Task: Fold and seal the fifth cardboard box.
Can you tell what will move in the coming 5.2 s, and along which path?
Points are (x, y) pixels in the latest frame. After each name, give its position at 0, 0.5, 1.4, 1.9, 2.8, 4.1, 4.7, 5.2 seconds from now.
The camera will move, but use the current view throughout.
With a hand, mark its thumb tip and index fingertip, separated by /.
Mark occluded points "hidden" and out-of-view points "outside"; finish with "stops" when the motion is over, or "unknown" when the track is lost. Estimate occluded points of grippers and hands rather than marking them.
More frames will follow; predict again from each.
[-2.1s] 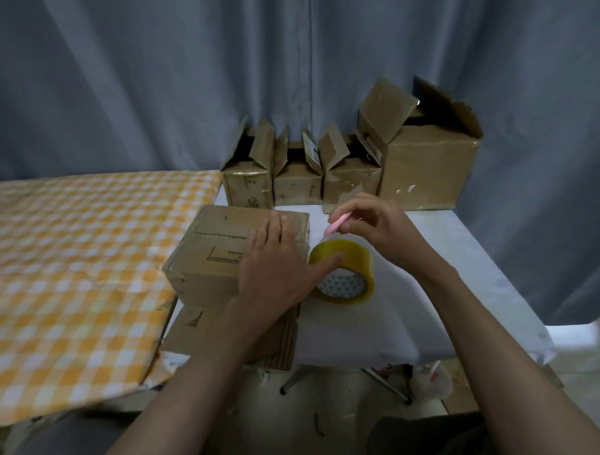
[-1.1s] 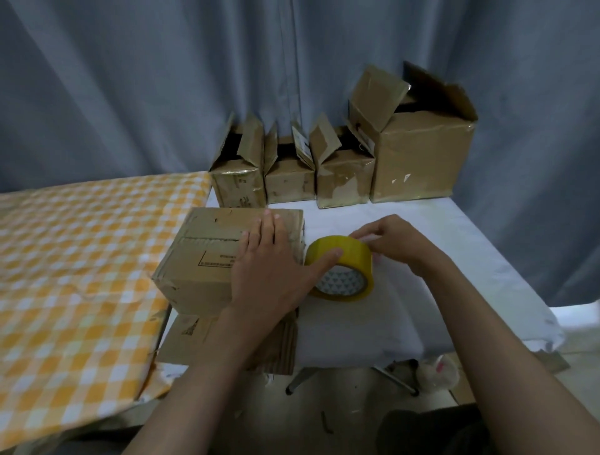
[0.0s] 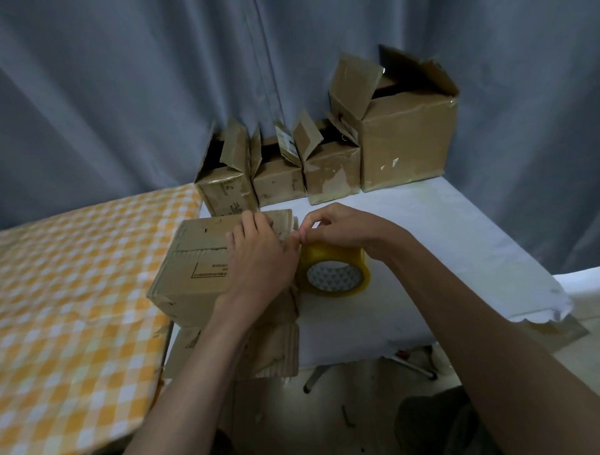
cardboard box with printed label: (222, 274) (224, 274) (231, 275) (231, 275) (228, 290) (252, 285) (250, 292) (264, 293)
yellow tape roll: (335, 267) (379, 256) (392, 247) (419, 229) (434, 233) (419, 247) (424, 242) (370, 222)
left hand: (293, 230)/(271, 227) (295, 238)/(275, 219) (338, 216)/(351, 221) (369, 196)/(372, 198) (287, 315)/(277, 231) (217, 272)/(176, 250) (274, 283)/(255, 226) (328, 213)/(320, 178)
right hand: (300, 230)/(296, 238) (364, 217)/(356, 220) (376, 240)/(367, 206) (396, 221)/(390, 206) (410, 241)/(406, 221) (285, 224)/(270, 231) (418, 245)/(417, 239) (376, 228)/(365, 214)

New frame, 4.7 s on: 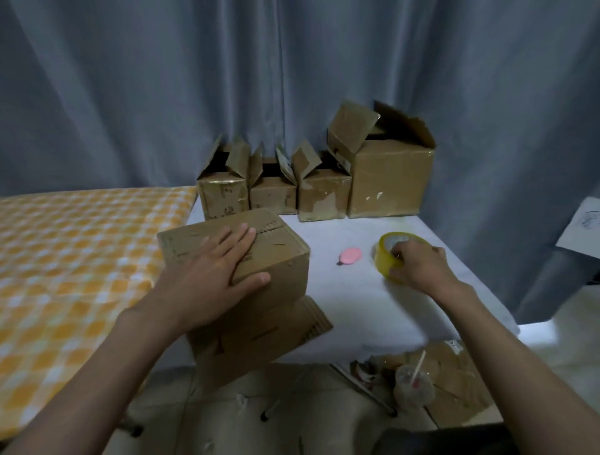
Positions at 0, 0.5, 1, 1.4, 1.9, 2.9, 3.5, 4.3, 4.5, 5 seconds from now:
cardboard box with printed label: (242, 277) (254, 283) (254, 283) (254, 283) (254, 283) (254, 283) (248, 281) stops
yellow tape roll: (401, 257) (366, 214) (389, 217) (402, 236) (404, 262) (379, 278) (362, 284) (356, 285) (353, 286) (352, 289)
small pink cutter: (350, 255) (350, 255) (350, 255) (350, 255) (350, 255) (350, 255) (350, 255) (356, 244) (353, 221) (337, 239)
left hand: (268, 269)/(255, 219) (328, 209)/(323, 183) (342, 199)/(343, 195) (322, 190)/(326, 194) (275, 179)/(268, 178) (262, 198)/(255, 194) (326, 226)/(301, 236) (350, 259)/(293, 221) stops
right hand: (394, 265)/(394, 261) (363, 234)/(356, 221) (363, 231)/(360, 216) (370, 207)/(369, 227) (366, 224)/(366, 251) (346, 251)/(350, 268) (343, 261)/(341, 269) (355, 229)/(353, 246) (352, 219)/(346, 223) (339, 239)/(329, 237)

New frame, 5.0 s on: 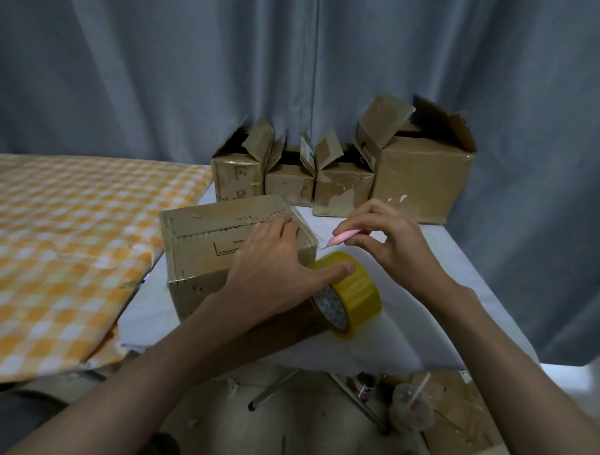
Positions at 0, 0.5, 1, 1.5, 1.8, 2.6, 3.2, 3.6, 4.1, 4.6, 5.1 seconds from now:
yellow tape roll: (344, 295) (344, 294) (344, 294) (344, 295) (344, 296) (339, 301) (337, 300) (339, 303) (383, 301) (356, 299) (360, 285)
small pink cutter: (343, 237) (338, 242) (370, 268) hidden hidden hidden hidden hidden hidden hidden hidden
left hand: (350, 264)/(299, 216) (350, 263)/(298, 214) (351, 264)/(299, 215) (352, 263)/(298, 211) (350, 265)/(299, 213) (326, 234)/(298, 213) (323, 232)/(297, 214) (327, 236)/(298, 218) (330, 253)/(306, 215) (358, 257)/(360, 254) (338, 232)/(345, 238)
right hand: (345, 238)/(334, 234) (343, 243)/(330, 240) (364, 271)/(369, 269) (318, 250)/(315, 256) (324, 252)/(320, 258) (326, 253)/(323, 258) (326, 250)/(326, 257) (327, 250)/(330, 259) (383, 250)/(378, 256) (364, 268)/(356, 255) (361, 264)/(368, 244)

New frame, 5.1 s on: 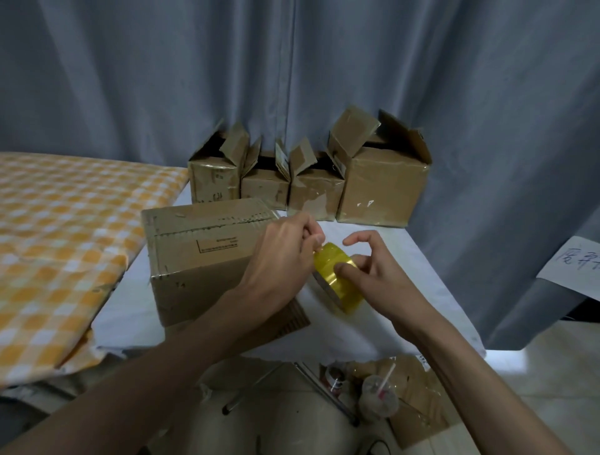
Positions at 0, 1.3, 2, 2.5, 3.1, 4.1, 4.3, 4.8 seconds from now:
cardboard box with printed label: (216, 265) (215, 264) (188, 265) stops
yellow tape roll: (337, 278) (383, 269) (392, 275) stops
left hand: (314, 233)/(321, 238) (298, 251)/(296, 214) (267, 281)/(278, 235) (266, 281)/(278, 235) (268, 280)/(275, 248) (264, 268)/(273, 251) (270, 261)/(266, 228) (275, 270)/(269, 225)
right hand: (335, 262)/(341, 244) (380, 266)/(382, 256) (294, 208)/(283, 203) (272, 208)/(264, 214) (275, 219)/(265, 213) (263, 211)/(260, 215) (265, 210)/(261, 211) (269, 203)/(249, 219)

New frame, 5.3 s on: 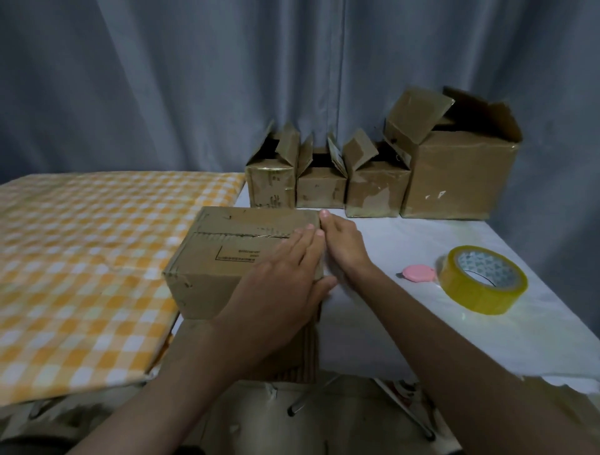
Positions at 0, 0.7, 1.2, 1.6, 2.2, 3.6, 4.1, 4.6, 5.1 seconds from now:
cardboard box with printed label: (246, 272) (254, 271) (292, 251) (301, 250) (312, 250) (307, 250) stops
yellow tape roll: (483, 279) (483, 279) (483, 279) (483, 279) (476, 270) (422, 257) (421, 256) (414, 260) (428, 247)
left hand: (339, 274)/(325, 224) (246, 223)/(233, 226) (266, 285)/(262, 223) (293, 267)/(278, 234) (340, 258)/(317, 222) (374, 250)/(375, 249) (377, 266)/(372, 269) (380, 262)/(381, 266) (387, 240)/(375, 242)
right hand: (326, 212)/(311, 228) (296, 281)/(311, 223) (349, 215)/(351, 205) (355, 200)/(366, 190) (477, 287)/(480, 279) (412, 290)/(414, 266) (413, 294)/(411, 269) (410, 293)/(406, 261) (412, 287)/(410, 260)

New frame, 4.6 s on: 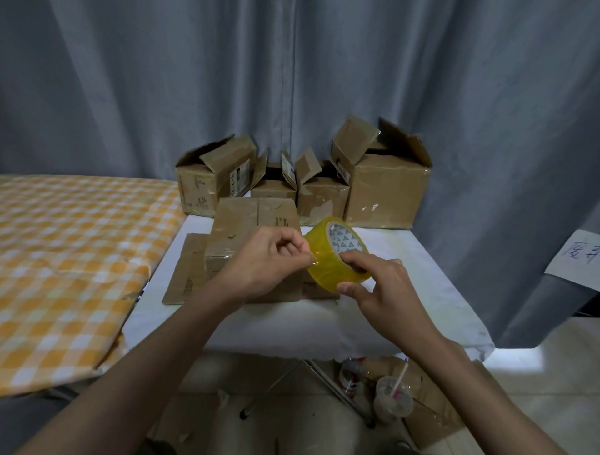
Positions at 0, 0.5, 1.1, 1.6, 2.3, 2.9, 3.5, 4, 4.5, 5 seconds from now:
cardboard box with printed label: (253, 248) (253, 248) (253, 248) (253, 248) (253, 248) (253, 248) (253, 248) (253, 248) (226, 251) (227, 250)
yellow tape roll: (336, 255) (346, 245) (340, 250) (348, 283) (338, 283) (352, 270) (346, 272) (336, 280) (304, 290) (315, 292)
left hand: (312, 258)/(312, 262) (317, 240)/(309, 243) (308, 231)/(310, 234) (321, 239)/(301, 232) (284, 222)/(278, 222) (191, 233)/(191, 235) (197, 243)/(194, 249) (201, 217)/(207, 211) (288, 252)/(250, 228) (299, 265)/(249, 232)
right hand: (338, 285)/(334, 259) (339, 279)/(338, 258) (334, 285)/(332, 260) (342, 270)/(345, 280) (353, 244)/(337, 264) (313, 229)/(355, 238) (306, 239)/(340, 251) (304, 245)/(325, 269) (286, 249)/(281, 263) (301, 250)/(298, 275)

